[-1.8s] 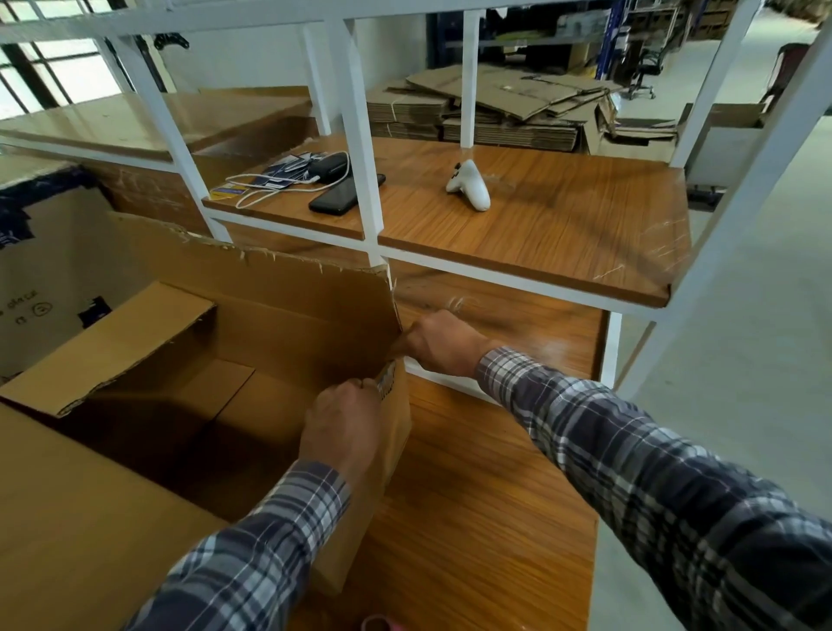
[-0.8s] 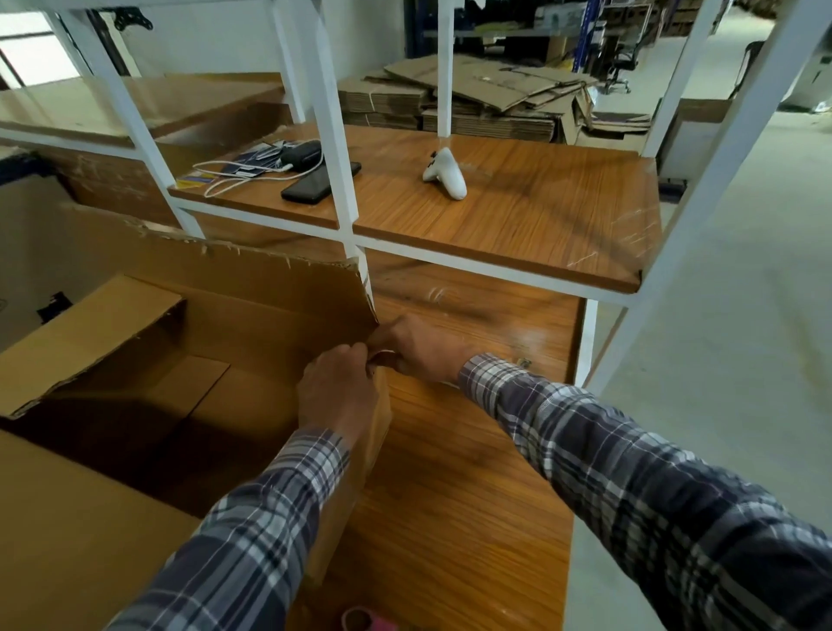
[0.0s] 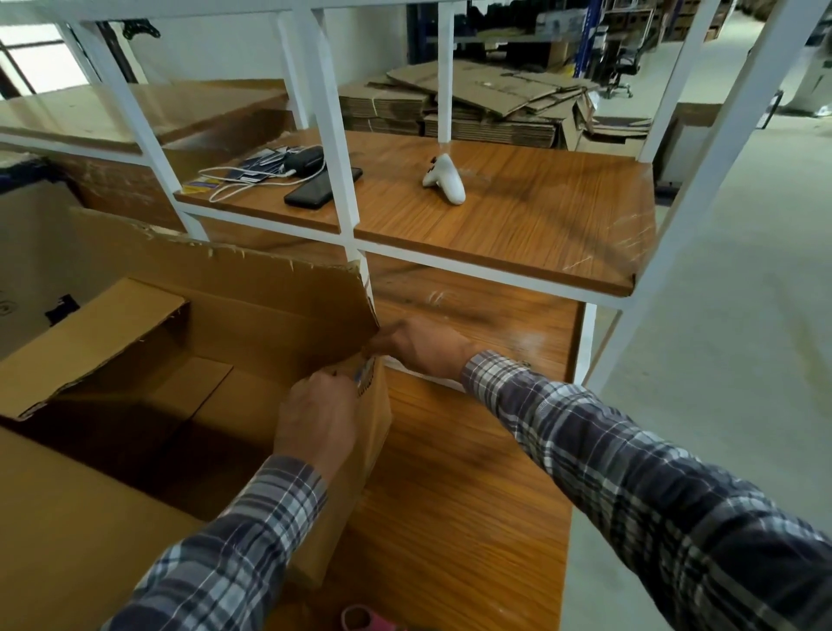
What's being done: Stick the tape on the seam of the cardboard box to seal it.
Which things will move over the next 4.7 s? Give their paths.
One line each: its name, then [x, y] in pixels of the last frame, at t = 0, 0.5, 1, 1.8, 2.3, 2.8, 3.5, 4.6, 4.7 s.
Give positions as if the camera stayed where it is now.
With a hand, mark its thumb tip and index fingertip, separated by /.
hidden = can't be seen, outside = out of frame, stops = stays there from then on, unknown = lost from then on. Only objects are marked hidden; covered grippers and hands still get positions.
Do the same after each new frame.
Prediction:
open brown cardboard box: [195, 416] [197, 411] [197, 412] [187, 416] [186, 417] [183, 416] [180, 416] [172, 417] [170, 418]
left hand: [356, 390]/[349, 381] [358, 388]/[337, 398] [360, 375]/[351, 381] [352, 385]/[351, 389] [352, 384]/[347, 390] [363, 370]/[356, 378] [351, 376]/[370, 361] [345, 370]/[361, 354] [346, 369]/[366, 353]
right hand: [384, 349]/[356, 343] [377, 339]/[375, 337] [359, 368]/[365, 384] [362, 370]/[365, 375] [367, 370]/[368, 384] [371, 343]/[374, 370] [366, 364]/[364, 343] [363, 371]/[377, 348] [351, 381]/[368, 354]

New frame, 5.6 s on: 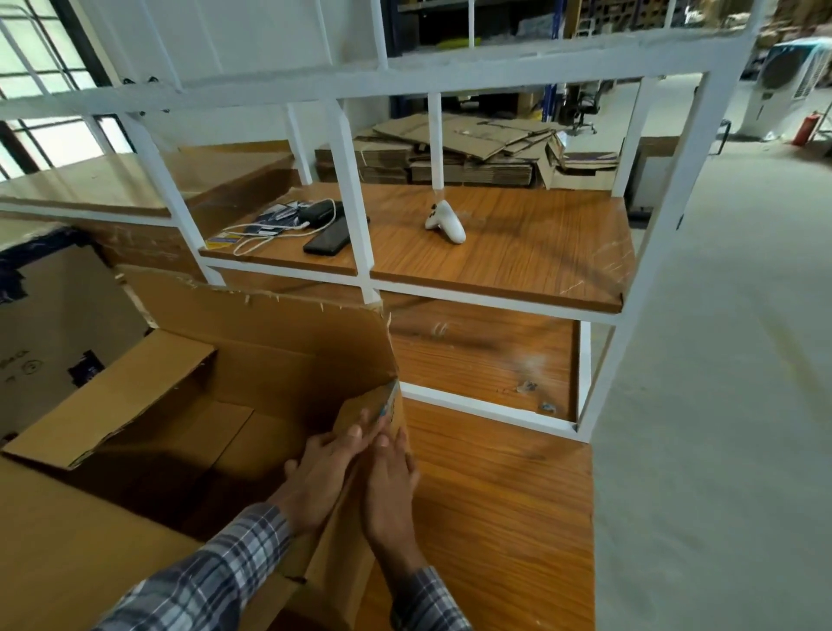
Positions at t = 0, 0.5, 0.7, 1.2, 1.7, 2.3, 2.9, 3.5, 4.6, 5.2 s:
open brown cardboard box: [216, 455] [213, 458] [211, 461] [216, 460] [232, 454] [234, 466] [245, 462] [286, 436] [287, 436] [270, 443]
clear tape strip with blue print: [389, 403] [383, 411] [378, 406] [381, 404] [383, 403] [363, 446] [361, 458] [362, 459] [356, 457] [356, 455]
left hand: [351, 420]/[371, 409] [315, 449]/[296, 467] [286, 404]/[281, 426] [400, 406]/[384, 411] [283, 404]/[292, 407] [305, 412]/[281, 431] [378, 414]/[353, 404] [359, 422]/[373, 417] [358, 414]/[361, 415] [355, 410]/[354, 413]
right hand: [375, 437]/[382, 410] [369, 435]/[395, 397] [369, 432]/[388, 405] [371, 437]/[384, 409] [396, 394]/[407, 365] [368, 441]/[392, 403] [389, 424]/[386, 416] [395, 425]/[396, 409] [385, 428]/[386, 413] [387, 426]/[388, 414]

